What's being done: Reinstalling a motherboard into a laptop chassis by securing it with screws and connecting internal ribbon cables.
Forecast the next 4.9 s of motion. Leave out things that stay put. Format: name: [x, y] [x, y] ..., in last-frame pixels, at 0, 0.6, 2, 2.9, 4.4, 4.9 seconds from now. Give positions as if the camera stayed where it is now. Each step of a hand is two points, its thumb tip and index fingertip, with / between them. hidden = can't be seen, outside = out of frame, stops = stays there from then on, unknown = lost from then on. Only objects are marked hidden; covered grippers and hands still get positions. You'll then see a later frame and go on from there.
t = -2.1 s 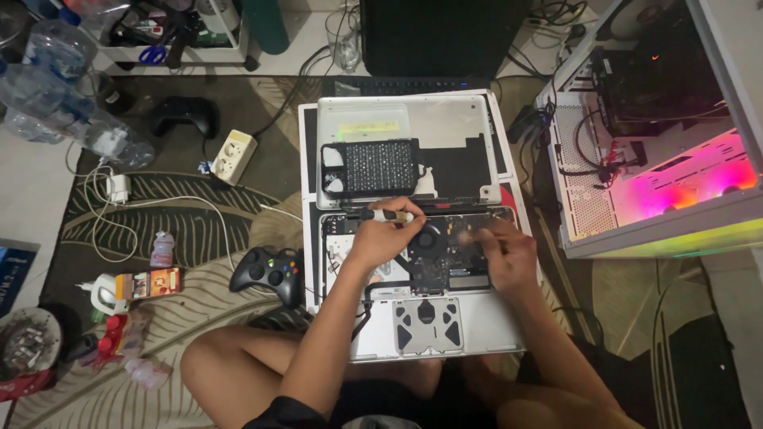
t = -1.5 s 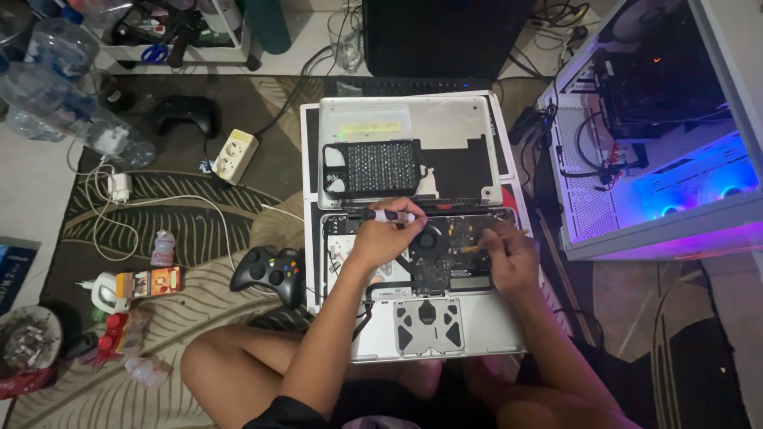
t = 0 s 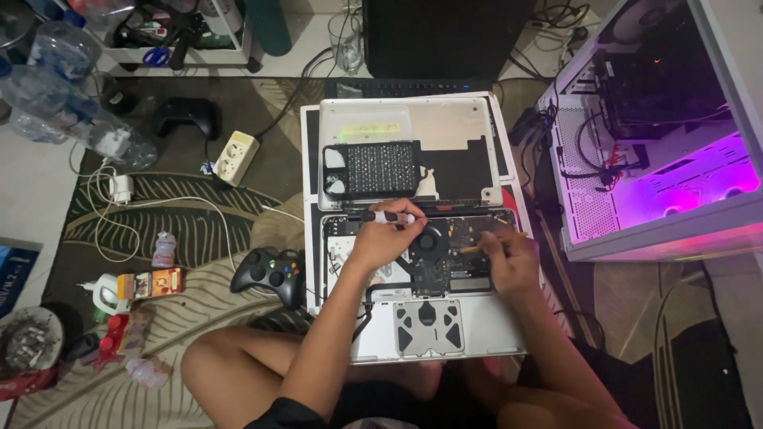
small wooden-handled brush: [495, 243] [495, 244] [493, 242] [495, 245] [490, 260] [485, 251]
black and silver screwdriver: [390, 217] [390, 218] [390, 218] [392, 220] [417, 233] [419, 223]
left hand: [419, 227]/[420, 221] [418, 225]/[421, 220] [420, 227]/[420, 220] [421, 227]/[424, 223] [443, 245]/[448, 241] [445, 240]/[446, 236]
right hand: [486, 236]/[481, 253] [486, 232]/[480, 250] [482, 231]/[479, 244] [485, 231]/[481, 253] [471, 260]/[475, 275] [471, 248]/[471, 260]

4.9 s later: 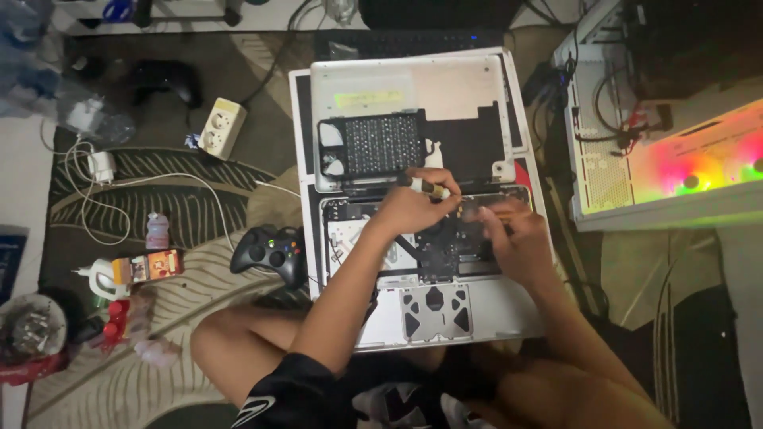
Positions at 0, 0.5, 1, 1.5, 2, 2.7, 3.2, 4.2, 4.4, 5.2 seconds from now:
small wooden-handled brush: [495, 214] [508, 208] [528, 216] [541, 219] [541, 220] [545, 247] [546, 254] [547, 254] [544, 249] [525, 255]
right hand: [479, 211]/[480, 223] [501, 194]/[498, 225] [527, 210]/[522, 223] [535, 208]/[526, 232] [533, 211]/[523, 224] [540, 238]/[530, 254] [543, 246]/[539, 251] [541, 247]/[527, 250] [536, 245]/[519, 236] [518, 250]/[510, 258]

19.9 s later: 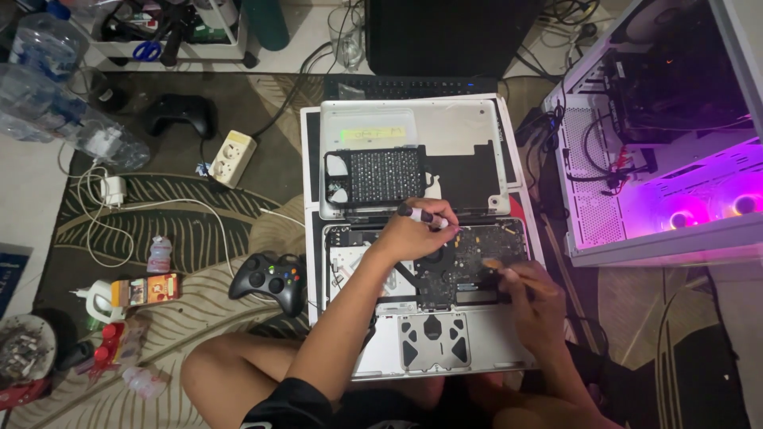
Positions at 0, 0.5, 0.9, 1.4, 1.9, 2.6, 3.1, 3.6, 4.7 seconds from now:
small wooden-handled brush: [517, 276] [517, 278] [517, 284] [516, 282] [517, 282] [519, 278] [516, 278] [507, 271] [492, 270]
right hand: [508, 277]/[501, 275] [508, 279]/[503, 277] [508, 278]/[503, 291] [508, 280]/[497, 289] [508, 278]/[500, 290] [512, 274]/[505, 283] [502, 272]/[497, 286] [497, 269]/[494, 289] [478, 263]/[474, 276]

